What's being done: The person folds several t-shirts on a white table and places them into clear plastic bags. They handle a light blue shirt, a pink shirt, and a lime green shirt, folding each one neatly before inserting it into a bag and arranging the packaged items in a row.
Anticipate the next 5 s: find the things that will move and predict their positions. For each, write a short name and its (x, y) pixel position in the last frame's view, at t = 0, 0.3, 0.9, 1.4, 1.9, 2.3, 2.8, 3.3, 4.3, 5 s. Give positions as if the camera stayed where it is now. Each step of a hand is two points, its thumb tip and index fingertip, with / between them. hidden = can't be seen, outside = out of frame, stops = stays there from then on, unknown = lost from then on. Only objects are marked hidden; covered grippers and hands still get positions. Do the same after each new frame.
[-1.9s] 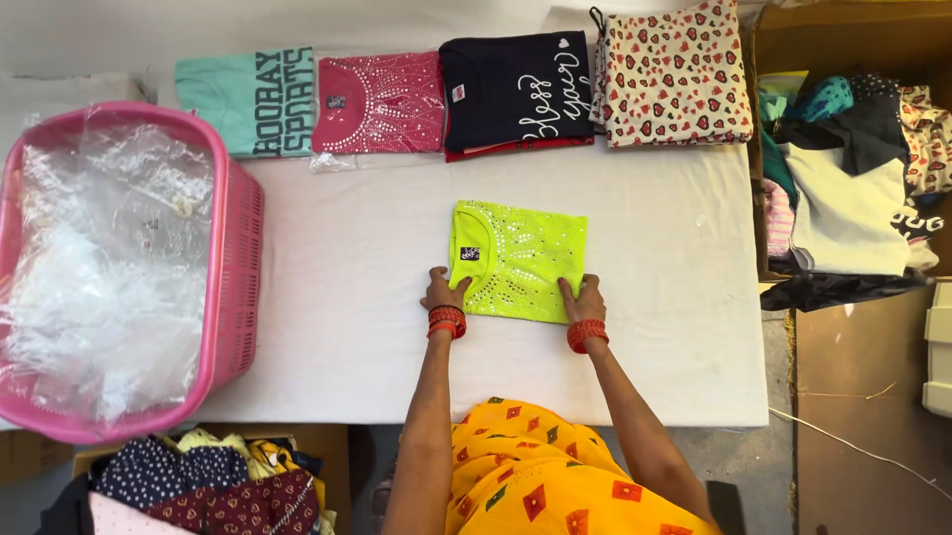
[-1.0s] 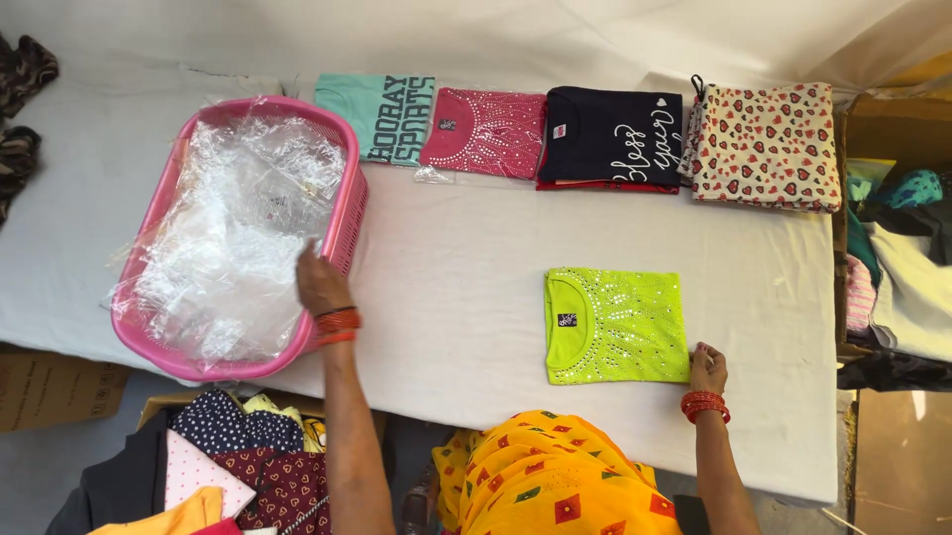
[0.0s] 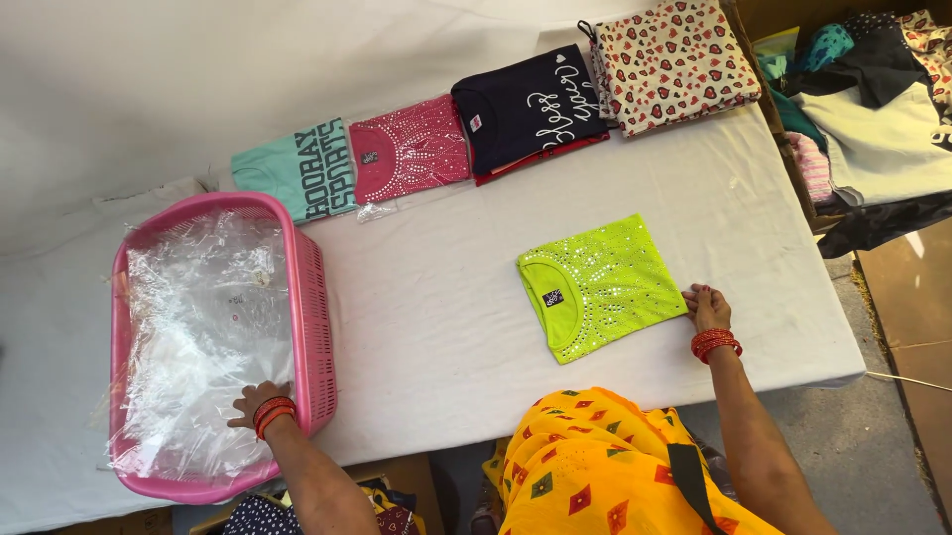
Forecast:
lime green sequined t-shirt: (602, 287) (602, 287) (602, 287) (602, 287) (602, 287) (602, 287) (602, 287) (602, 287) (602, 287) (618, 259)
clear plastic bag: (220, 334) (219, 335) (303, 256) (499, 299) (465, 290) (463, 286) (424, 264) (435, 267) (444, 294) (459, 294)
left hand: (284, 392)/(272, 395) (284, 393)/(266, 390) (396, 333)/(410, 319) (443, 344)/(447, 337) (547, 329)/(524, 302) (562, 329)/(533, 300) (473, 266)/(460, 260) (450, 322)/(471, 317) (536, 316)/(521, 297) (630, 307)/(620, 267)
right hand: (704, 285)/(693, 285) (704, 284)/(692, 284) (703, 275)/(699, 277) (584, 292)/(597, 267) (569, 311)/(574, 299) (565, 303)/(567, 293) (645, 277)/(663, 260) (608, 289)/(618, 273) (614, 309)/(640, 295) (646, 270)/(658, 281)

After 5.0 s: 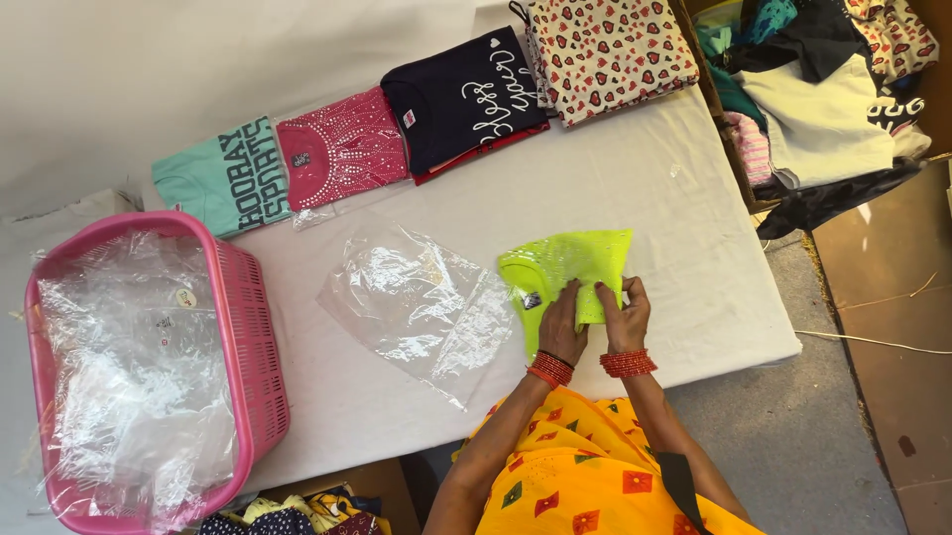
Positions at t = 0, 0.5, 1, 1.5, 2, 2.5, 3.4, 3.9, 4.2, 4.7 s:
lime green sequined t-shirt: (568, 279) (566, 284) (563, 287) (558, 262) (559, 274) (543, 283) (527, 331) (543, 313) (532, 326) (532, 300)
clear plastic bag: (416, 309) (416, 309) (416, 309) (416, 309) (413, 312) (426, 309) (424, 317) (454, 284) (457, 305) (476, 283)
left hand: (586, 321)/(574, 280) (531, 297)/(532, 289) (556, 342)/(516, 311) (584, 312)/(583, 297) (464, 358)/(449, 338) (494, 344)/(482, 342) (485, 305)/(481, 308) (514, 314)/(511, 317) (521, 316)/(523, 294) (526, 332)/(546, 301)
right hand: (600, 285)/(612, 296) (568, 256)/(578, 238) (600, 294)/(624, 284) (585, 305)/(582, 293) (593, 312)/(590, 301) (595, 325)/(580, 305) (599, 357)/(573, 350) (597, 352)/(577, 341) (589, 364)/(570, 358) (594, 341)/(574, 330)

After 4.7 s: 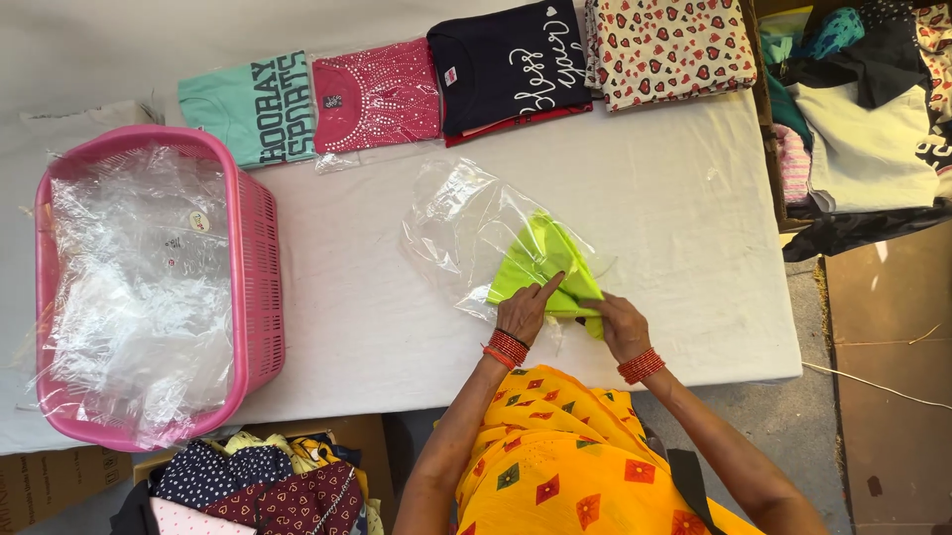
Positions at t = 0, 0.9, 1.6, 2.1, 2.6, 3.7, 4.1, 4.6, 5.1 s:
lime green sequined t-shirt: (546, 270) (499, 248) (510, 260) (512, 277) (477, 286) (474, 266) (487, 276) (486, 283) (451, 251)
clear plastic bag: (494, 245) (475, 222) (488, 236) (486, 261) (466, 273) (472, 263) (474, 265) (476, 273) (463, 267)
left hand: (536, 300)/(561, 272) (544, 298)/(562, 276) (508, 315)/(520, 290) (551, 330)/(566, 304) (517, 305)/(517, 271) (557, 316)/(548, 285) (413, 301)/(396, 303) (435, 311)/(423, 301) (449, 345)/(425, 323)
right hand: (603, 318)/(584, 304) (538, 299)/(536, 283) (531, 319)/(532, 287) (555, 331)/(549, 314) (527, 334)/(516, 315) (520, 318)/(523, 283) (513, 348)/(496, 318) (458, 318)/(445, 289) (425, 277)/(415, 248)

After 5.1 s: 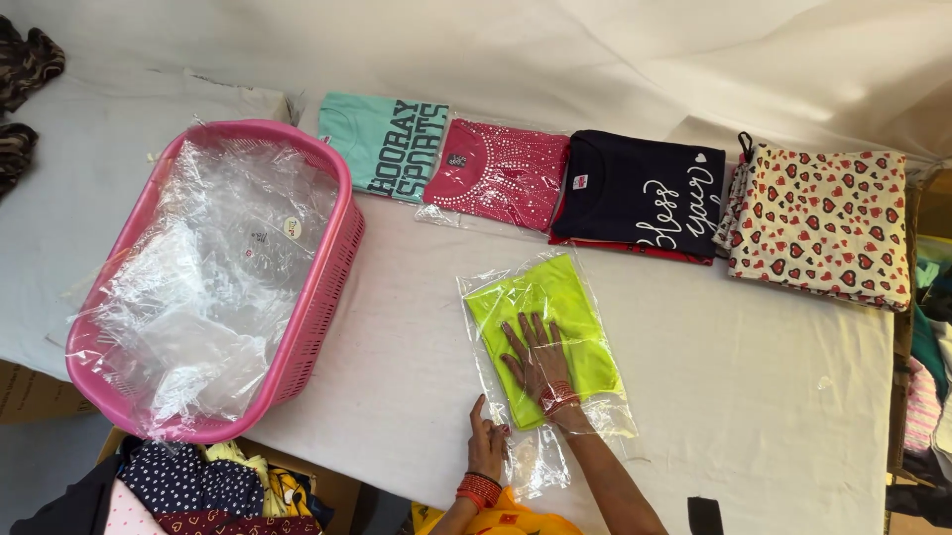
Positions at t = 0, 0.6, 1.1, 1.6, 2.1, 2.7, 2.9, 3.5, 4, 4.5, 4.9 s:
lime green sequined t-shirt: (541, 339) (541, 362) (540, 360) (536, 348) (538, 331) (557, 359) (560, 360) (573, 369) (564, 375) (556, 386) (559, 396)
clear plastic bag: (543, 357) (546, 380) (547, 379) (545, 367) (546, 341) (576, 362) (578, 363) (599, 373) (587, 376) (571, 403) (568, 413)
left hand: (498, 431)/(482, 396) (462, 333)/(447, 326) (443, 312)/(440, 294) (531, 263)/(529, 262) (535, 310)/(531, 276) (525, 382)/(493, 359) (526, 407)/(504, 370) (574, 388)/(574, 353) (653, 480)/(652, 423) (554, 492)/(574, 483) (534, 494)/(551, 487)
right hand: (505, 354)/(505, 321) (519, 342)/(527, 305) (518, 340)/(523, 306) (496, 353)/(498, 321) (550, 356)/(551, 321) (619, 409)/(599, 381) (631, 417)/(612, 382) (582, 433)/(598, 390) (679, 431)/(720, 420) (651, 530)/(647, 502) (657, 461)/(651, 424)

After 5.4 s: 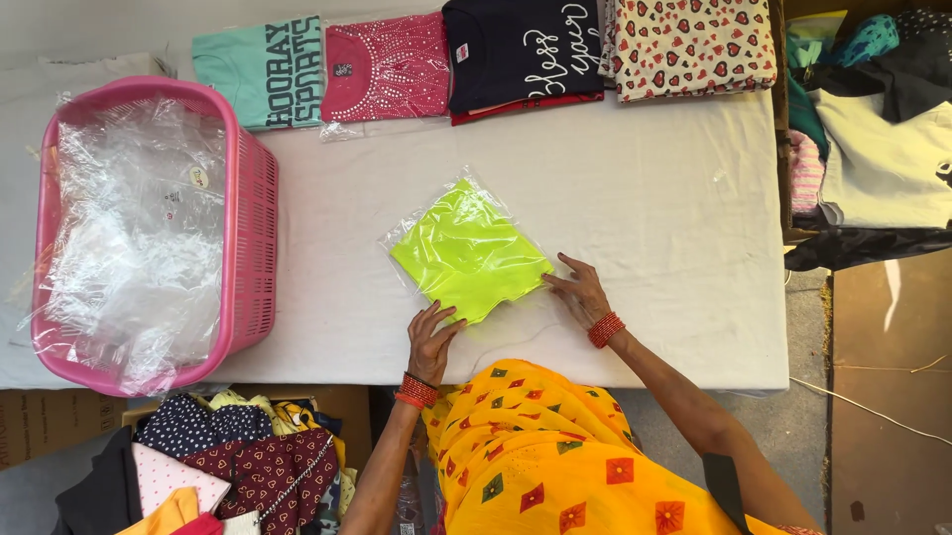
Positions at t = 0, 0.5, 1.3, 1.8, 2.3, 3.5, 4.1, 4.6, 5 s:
lime green sequined t-shirt: (470, 251) (465, 265) (503, 261) (509, 267) (456, 187) (378, 65) (380, 75) stops
clear plastic bag: (472, 260) (465, 268) (501, 263) (510, 266) (456, 186) (378, 65) (380, 77) stops
left hand: (452, 331)/(464, 322) (468, 362)/(468, 345) (512, 341)/(507, 317) (493, 274)/(482, 276) (390, 172)/(403, 175) (334, 93)/(308, 86) (314, 303)/(295, 280) (225, 310)/(197, 318) (220, 316)/(214, 315)
right hand: (555, 290)/(546, 275) (565, 302)/(557, 297) (567, 307)/(584, 295) (616, 240)/(605, 223) (528, 245)/(525, 216) (447, 111)/(453, 83) (670, 283)/(695, 262) (654, 297)/(677, 275) (646, 301)/(667, 278)

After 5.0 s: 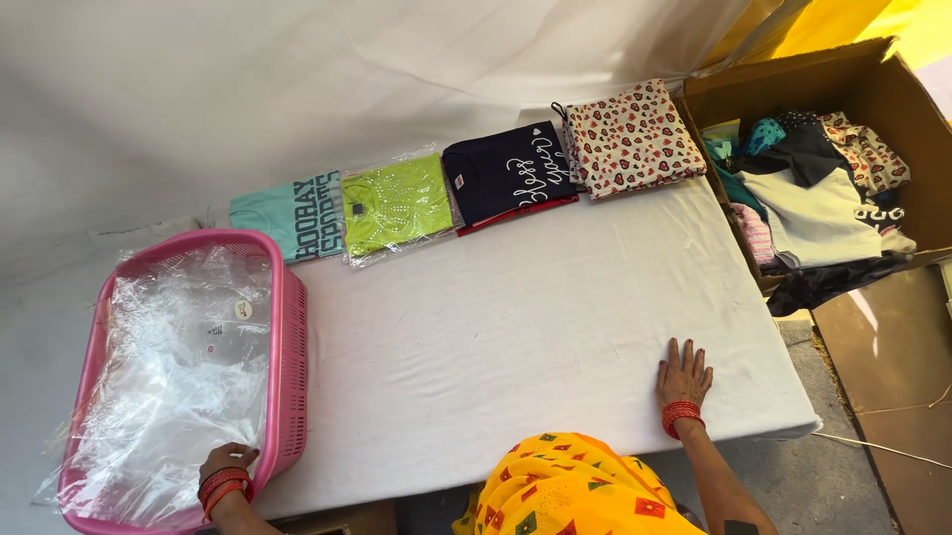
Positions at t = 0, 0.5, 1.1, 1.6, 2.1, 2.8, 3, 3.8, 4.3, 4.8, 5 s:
clear plastic bag: (181, 401) (320, 342) (528, 334) (517, 292) (472, 338) (477, 354) (479, 354) (459, 376) (477, 374) stops
left hand: (257, 449)/(249, 451) (427, 361)/(427, 354) (508, 416)/(503, 410) (492, 359)/(488, 359) (487, 386)/(484, 391) (549, 380)/(528, 357) (546, 376)/(533, 358) (514, 385)/(514, 374) (545, 388)/(538, 380) (549, 381)/(541, 360) (553, 385)/(539, 363)
right hand: (662, 361)/(674, 337) (638, 356)/(653, 339) (616, 324)/(606, 322) (615, 298)/(625, 278) (546, 360)/(544, 347) (548, 362)/(541, 359) (544, 364)/(540, 362) (573, 268)/(571, 265) (576, 198)/(581, 206) (564, 190)/(574, 197) (561, 190)/(570, 196)

